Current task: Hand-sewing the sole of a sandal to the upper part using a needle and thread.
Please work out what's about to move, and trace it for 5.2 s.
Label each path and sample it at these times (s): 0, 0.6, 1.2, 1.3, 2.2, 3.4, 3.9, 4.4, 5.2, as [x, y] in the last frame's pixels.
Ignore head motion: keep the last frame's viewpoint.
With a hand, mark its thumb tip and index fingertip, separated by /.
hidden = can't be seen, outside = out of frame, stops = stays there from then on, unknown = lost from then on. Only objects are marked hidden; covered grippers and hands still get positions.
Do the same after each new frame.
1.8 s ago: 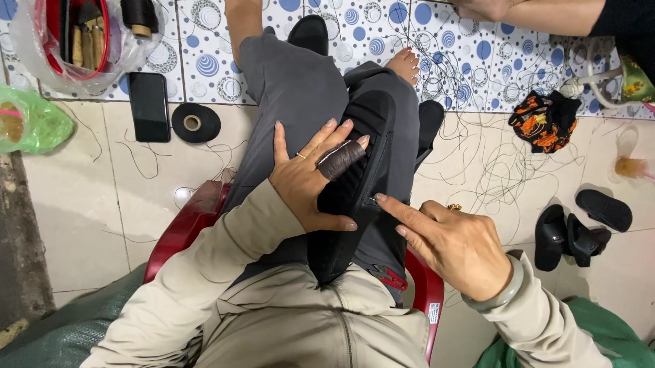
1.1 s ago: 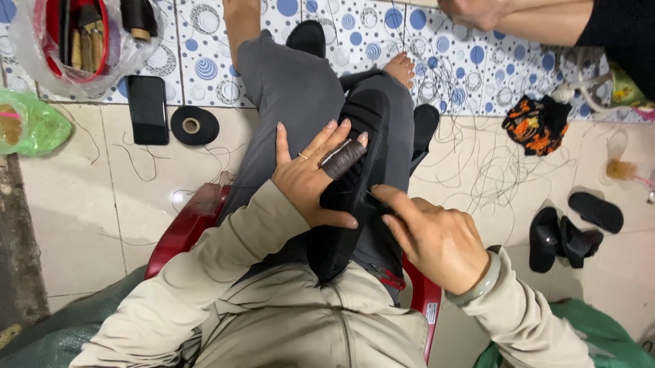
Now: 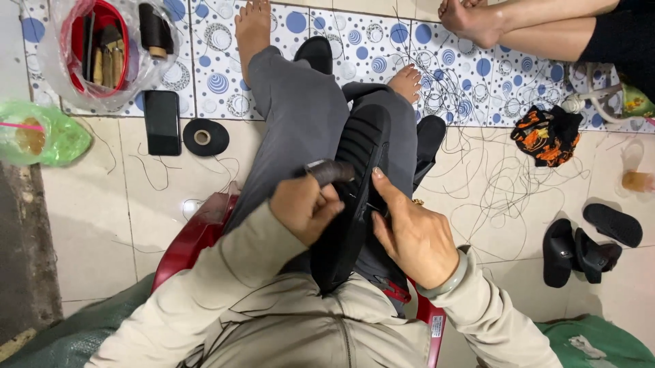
black slide sandal: [351, 199] [357, 191] [358, 192] [357, 194] [355, 191] [360, 189] [359, 194] stops
wooden-handled sewing awl: [389, 215] [418, 273] [408, 219] [395, 219] [392, 233] [447, 215] [408, 214] [394, 206] [395, 203]
black sewing thread: hidden [393, 252] [281, 186] [281, 187] [283, 186] hidden hidden hidden hidden
left hand: [342, 204]/[341, 198] [363, 227]/[357, 201] [353, 256]/[339, 194] [352, 253]/[337, 192] [352, 257]/[339, 192] [251, 40]/[249, 55] [364, 232]/[368, 147] [361, 227]/[371, 143] [370, 230]/[372, 146]
right hand: [377, 217]/[376, 176] [416, 283]/[419, 284] [387, 223]/[387, 215] [387, 224]/[387, 213] [375, 234]/[377, 236] [434, 216]/[438, 195] [398, 225]/[386, 196] [389, 212]/[384, 191] [393, 212]/[379, 179]

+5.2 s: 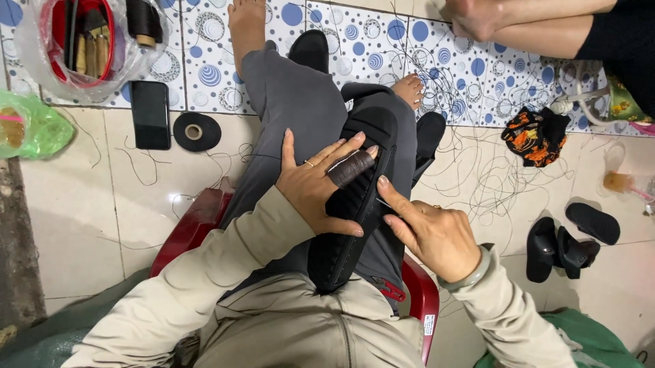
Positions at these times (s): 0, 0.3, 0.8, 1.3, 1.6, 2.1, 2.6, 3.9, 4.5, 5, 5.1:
black slide sandal: [354, 199] [350, 198] [361, 195] [355, 200] [362, 199] [360, 199] [356, 200] [369, 197] [362, 199] [357, 195] [357, 196]
wooden-handled sewing awl: [394, 210] [381, 203] [387, 209] [400, 214] [473, 226] [423, 216] [407, 223] [437, 210] [413, 211] [395, 201] [388, 196]
black sewing thread: hidden hidden hidden [341, 196] [412, 206] [394, 212] [280, 206] hidden hidden hidden hidden
left hand: [369, 237]/[373, 152] [368, 232]/[371, 148] [348, 286]/[342, 277] [341, 200]/[342, 162] [369, 222]/[355, 168] [358, 269]/[345, 212] [353, 271]/[352, 204] [220, 68]/[180, 56] [376, 223]/[381, 125] [373, 222]/[382, 121] [375, 220]/[384, 120]
right hand: [392, 218]/[379, 185] [373, 209]/[372, 174] [382, 212]/[386, 178] [393, 216]/[384, 183] [470, 225]/[458, 195] [402, 226]/[407, 211] [394, 219]/[394, 215] [433, 221]/[430, 193] [413, 221]/[398, 195] [383, 208]/[381, 186] [377, 205]/[384, 184]

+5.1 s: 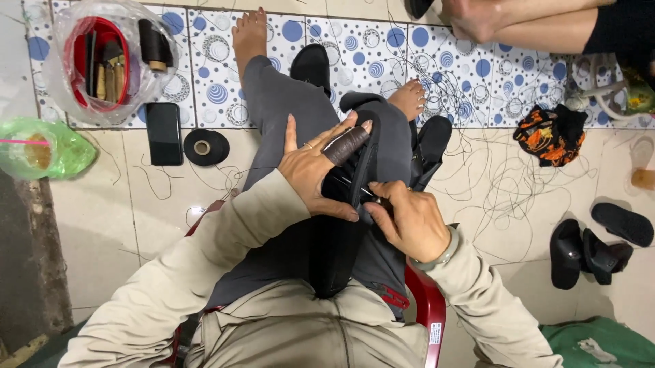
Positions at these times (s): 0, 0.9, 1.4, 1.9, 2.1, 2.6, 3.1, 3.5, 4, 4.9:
wooden-handled sewing awl: [379, 199] [385, 210] [448, 254] [411, 223] [420, 222] [404, 234] [395, 224] [595, 224] [401, 217] [409, 205]
black sewing thread: hidden [343, 195] [403, 239] [281, 171] [281, 173] [281, 178] [277, 178] [446, 209] hidden hidden
left hand: [363, 224]/[367, 125] [339, 199]/[335, 186] [361, 238]/[357, 209] [359, 240]/[334, 209] [354, 241]/[338, 196] [352, 246]/[340, 188] [350, 244]/[339, 183] [321, 245]/[284, 236] [319, 15]/[342, 25] [366, 215]/[372, 118]
right hand: [368, 209]/[375, 188] [386, 216]/[377, 183] [422, 253]/[429, 259] [380, 221]/[383, 217] [389, 227]/[393, 233] [394, 222]/[384, 213] [379, 214]/[379, 209] [553, 217]/[562, 213] [381, 205]/[399, 220] [404, 216]/[387, 191]

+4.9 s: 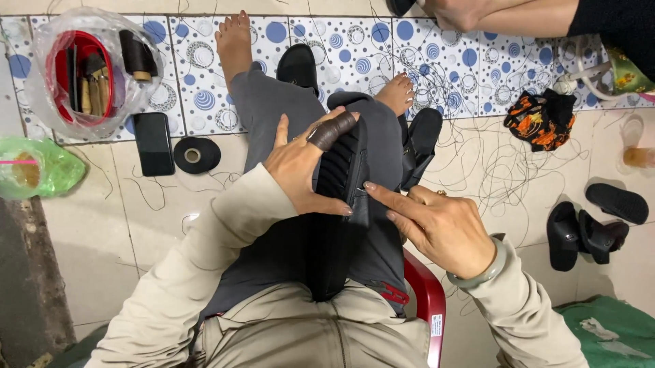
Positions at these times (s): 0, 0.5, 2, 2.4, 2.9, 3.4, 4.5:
black slide sandal: [339, 199] [338, 200] [342, 199] [342, 199] [344, 201] [335, 199] [335, 218]
wooden-handled sewing awl: [397, 200] [398, 208] [376, 202] [438, 221] [378, 205] hidden [383, 251]
black sewing thread: hidden hidden hidden [399, 198] [277, 196] [265, 192] [271, 208]
left hand: [355, 213]/[354, 115] [352, 214]/[355, 119] [368, 209]/[339, 137] [353, 204]/[341, 167] [366, 219]/[333, 174] [340, 209]/[314, 157] [319, 272]/[305, 215]
right hand: [393, 212]/[375, 187] [399, 217]/[370, 179] [371, 206]/[361, 172] [441, 239]/[423, 227] [373, 209]/[380, 204] outside [363, 247]/[366, 249]

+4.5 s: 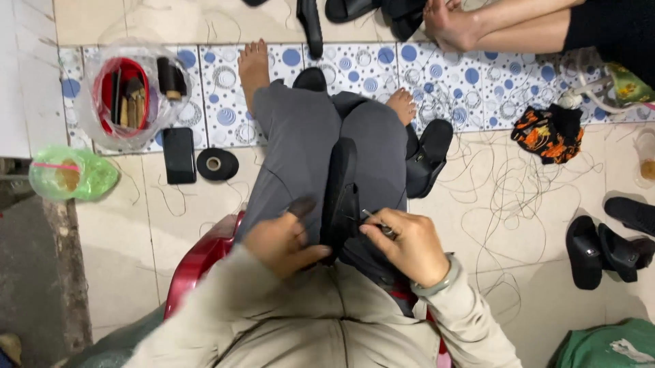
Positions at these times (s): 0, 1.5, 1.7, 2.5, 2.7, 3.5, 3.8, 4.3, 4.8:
black slide sandal: [340, 199] [313, 193] [314, 192] [315, 184] [311, 195] [324, 187] stops
wooden-handled sewing awl: [385, 229] [364, 209] [367, 208] [358, 194] [363, 210] [379, 217] [355, 206] [350, 200] [354, 205]
black sewing thread: [281, 184] hidden hidden hidden hidden [256, 199] hidden hidden hidden
left hand: [326, 253]/[313, 201] [328, 216]/[325, 144] [330, 214]/[324, 144] [335, 208]/[336, 139] [330, 228]/[334, 151] [347, 262]/[350, 247] [309, 191]/[295, 181] [280, 158]/[255, 168] [322, 252]/[320, 244]
right hand: [366, 225]/[369, 227] [360, 218]/[345, 195] [360, 217]/[345, 193] [348, 206]/[353, 168] [344, 233]/[349, 177] [366, 365]/[327, 257] [339, 221]/[343, 201] [346, 204]/[343, 168] [344, 208]/[340, 173]

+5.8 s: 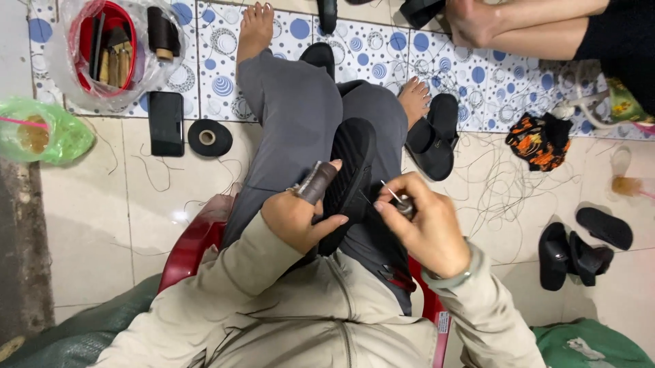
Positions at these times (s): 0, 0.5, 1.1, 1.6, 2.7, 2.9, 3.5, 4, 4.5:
wooden-handled sewing awl: [402, 204] [383, 207] [541, 272] [447, 207] [405, 200] [406, 198] [391, 189] [383, 191] [382, 190]
black sewing thread: [368, 199] [261, 188] [432, 230] hidden hidden hidden hidden hidden [340, 178]
left hand: [344, 213]/[339, 168] [351, 213]/[338, 189] [339, 222]/[328, 182] [362, 72]/[358, 98] [356, 205]/[365, 131] [357, 208]/[372, 134] [359, 206]/[373, 130] [342, 214]/[339, 200] [350, 188]/[340, 176]
right hand: [381, 208]/[385, 195] [365, 207]/[371, 205] [518, 280]/[517, 277] [430, 200]/[433, 214] [393, 210]/[381, 183] [396, 206]/[380, 179] [387, 189]/[382, 160] [372, 195]/[378, 160] [386, 195]/[375, 164]

